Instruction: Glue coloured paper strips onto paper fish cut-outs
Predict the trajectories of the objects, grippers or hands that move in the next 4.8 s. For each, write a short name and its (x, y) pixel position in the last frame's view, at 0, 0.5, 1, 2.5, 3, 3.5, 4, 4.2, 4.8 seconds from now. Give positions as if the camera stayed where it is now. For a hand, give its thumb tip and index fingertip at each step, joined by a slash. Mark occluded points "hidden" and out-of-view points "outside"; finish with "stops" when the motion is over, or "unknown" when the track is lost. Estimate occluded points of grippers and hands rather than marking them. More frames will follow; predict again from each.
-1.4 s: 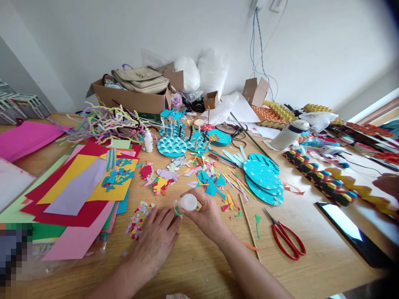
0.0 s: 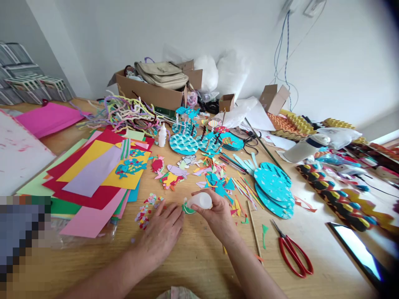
small white glue bottle: (200, 202) (199, 202) (198, 202) (200, 199) (197, 201) (202, 199) (199, 207) (201, 209) (202, 210)
right hand: (190, 205)/(192, 199) (189, 204)/(192, 202) (189, 205)/(192, 202) (189, 204)/(193, 200) (189, 203)/(192, 199) (191, 201)/(194, 199) (190, 210)/(194, 205) (189, 213)/(193, 207) (190, 213)/(194, 208)

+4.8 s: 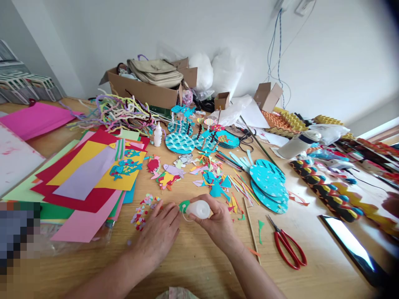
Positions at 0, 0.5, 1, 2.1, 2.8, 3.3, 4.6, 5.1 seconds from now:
small white glue bottle: (199, 209) (202, 207) (200, 196) (198, 199) (199, 196) (201, 200) (206, 202) (200, 208)
right hand: (187, 213)/(191, 207) (192, 210)/(195, 206) (191, 199)/(195, 200) (191, 200)/(194, 200) (188, 199)/(193, 200) (194, 201)/(198, 201) (196, 205)/(202, 209) (191, 210)/(196, 208)

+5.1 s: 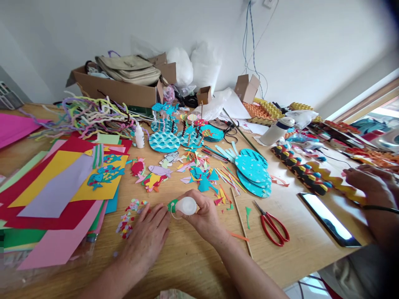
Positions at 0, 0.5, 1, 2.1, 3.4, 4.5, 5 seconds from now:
small white glue bottle: (186, 206) (185, 199) (179, 199) (181, 198) (193, 198) (182, 205) (193, 203)
right hand: (177, 209)/(182, 207) (175, 205)/(180, 202) (168, 205)/(174, 201) (172, 203)/(178, 199) (184, 202)/(191, 204) (176, 208)/(178, 204) (182, 208)/(187, 205)

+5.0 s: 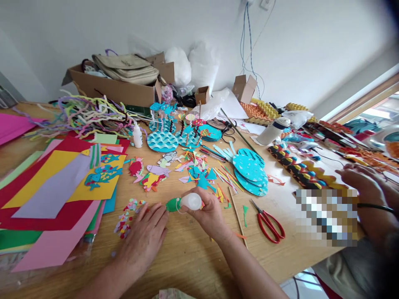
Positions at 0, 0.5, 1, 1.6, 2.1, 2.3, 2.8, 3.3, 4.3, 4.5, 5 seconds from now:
small white glue bottle: (191, 202) (190, 200) (190, 196) (184, 201) (187, 202) (183, 203) (192, 202) (196, 199) (180, 202) (178, 201) (177, 200)
right hand: (180, 207)/(185, 204) (180, 206)/(185, 202) (180, 200)/(188, 200) (175, 205)/(180, 202) (176, 207)/(179, 201) (174, 208)/(177, 201) (182, 207)/(186, 200) (184, 205)/(188, 199) (169, 210)/(173, 201) (167, 209)/(172, 201) (166, 207)/(171, 199)

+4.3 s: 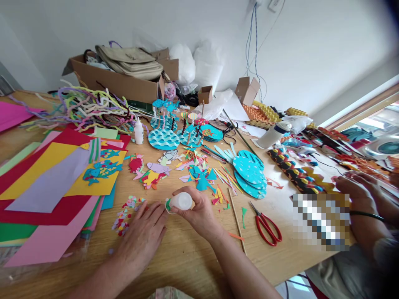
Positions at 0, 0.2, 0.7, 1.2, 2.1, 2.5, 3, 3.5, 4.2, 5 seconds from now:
small white glue bottle: (181, 201) (180, 200) (178, 199) (184, 203) (187, 194) (183, 194) (190, 194) (192, 201) (184, 204) (180, 203)
right hand: (170, 209)/(174, 200) (169, 207)/(173, 199) (167, 206)/(172, 198) (173, 210)/(177, 202) (176, 200)/(179, 193) (172, 201)/(176, 194) (180, 199)/(183, 191) (182, 207)/(186, 198) (175, 209)/(179, 200) (169, 210)/(173, 201)

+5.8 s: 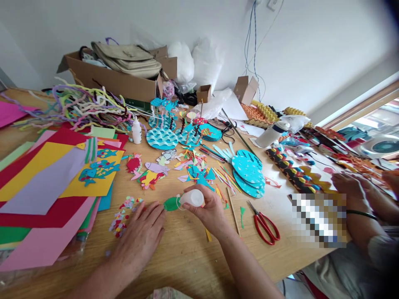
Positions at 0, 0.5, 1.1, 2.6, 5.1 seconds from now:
small white glue bottle: (193, 199) (192, 198) (186, 195) (207, 185) (222, 137)
left hand: (160, 223)/(168, 214) (160, 223)/(169, 213) (159, 224)/(169, 213) (176, 216)/(184, 193) unknown
right hand: (182, 206)/(185, 197) (181, 204)/(185, 195) (175, 202)/(179, 194) (215, 182)/(209, 181) (227, 220)/(221, 222)

